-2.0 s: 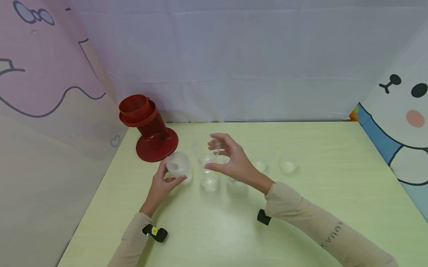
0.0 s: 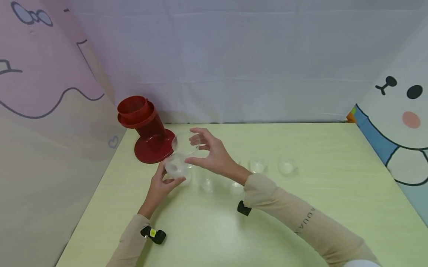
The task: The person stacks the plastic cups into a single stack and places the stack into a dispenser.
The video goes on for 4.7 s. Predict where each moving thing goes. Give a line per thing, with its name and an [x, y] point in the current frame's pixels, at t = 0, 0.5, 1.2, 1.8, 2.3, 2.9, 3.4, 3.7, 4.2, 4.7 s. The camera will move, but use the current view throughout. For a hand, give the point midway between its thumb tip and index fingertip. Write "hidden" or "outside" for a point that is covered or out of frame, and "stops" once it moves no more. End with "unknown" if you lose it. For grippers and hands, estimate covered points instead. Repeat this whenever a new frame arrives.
clear plastic cup: [187, 148] [182, 147] [174, 148] [173, 154] [173, 156] [176, 158] [176, 161] stops
right hand: [186, 145] [181, 144] [174, 146] [172, 151] [173, 154] [175, 155] [176, 156] [175, 160] stops

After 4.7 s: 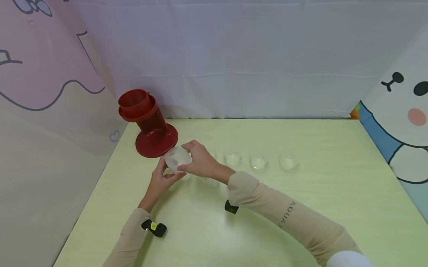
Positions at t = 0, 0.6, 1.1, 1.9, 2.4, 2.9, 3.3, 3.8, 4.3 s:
right hand: [178, 157] [181, 156] [188, 157] [198, 162] [205, 165] [212, 167] [217, 168] [223, 170] [228, 172]

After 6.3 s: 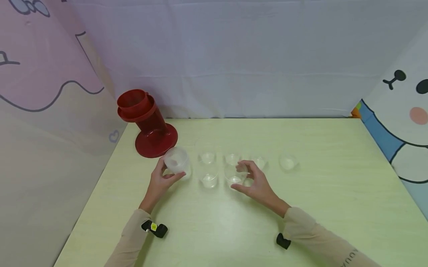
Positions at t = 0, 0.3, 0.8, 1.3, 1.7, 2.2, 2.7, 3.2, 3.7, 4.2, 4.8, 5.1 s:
clear plastic cup: [236, 177] [237, 176] [237, 175] [238, 174] [239, 171] [237, 168] [232, 166] [230, 164] [227, 161] [222, 158] [217, 155] [214, 154]
right hand: [234, 174] [235, 174] [236, 172] [237, 172] [237, 170] [236, 167] [231, 166] [227, 164] [224, 163] [219, 159] [215, 156] [213, 155]

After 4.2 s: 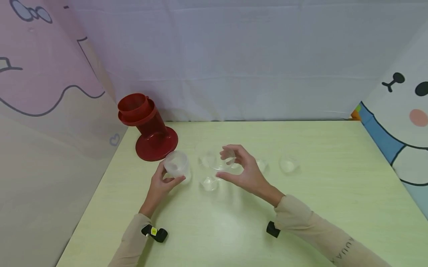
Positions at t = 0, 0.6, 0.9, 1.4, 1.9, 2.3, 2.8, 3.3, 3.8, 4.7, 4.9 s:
clear plastic cup: [222, 161] [217, 158] [214, 157] [209, 156] [204, 154] [201, 153] [197, 150] [193, 149] [189, 147] [178, 145] [176, 145]
right hand: [219, 162] [215, 159] [213, 158] [208, 157] [203, 154] [200, 153] [196, 150] [193, 148] [188, 146] [178, 145] [177, 143]

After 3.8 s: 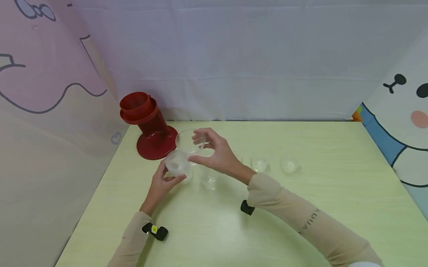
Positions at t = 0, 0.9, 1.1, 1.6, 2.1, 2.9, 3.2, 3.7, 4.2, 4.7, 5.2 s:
clear plastic cup: [191, 145] [180, 144] [178, 144] [173, 145] [172, 149] [174, 152] [176, 155] [177, 156] [177, 158] stops
right hand: [190, 145] [180, 144] [179, 141] [173, 143] [171, 146] [173, 150] [174, 152] [176, 154] stops

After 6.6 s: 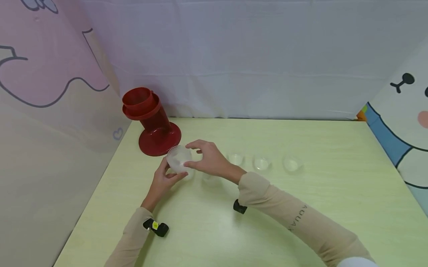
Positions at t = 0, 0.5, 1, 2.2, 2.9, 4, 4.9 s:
clear plastic cup: [211, 181] [211, 181] [211, 181] [211, 181] [211, 181] [212, 175] [213, 170]
right hand: [183, 156] [188, 159] [194, 164] [203, 171] [207, 172] [210, 174] [211, 171]

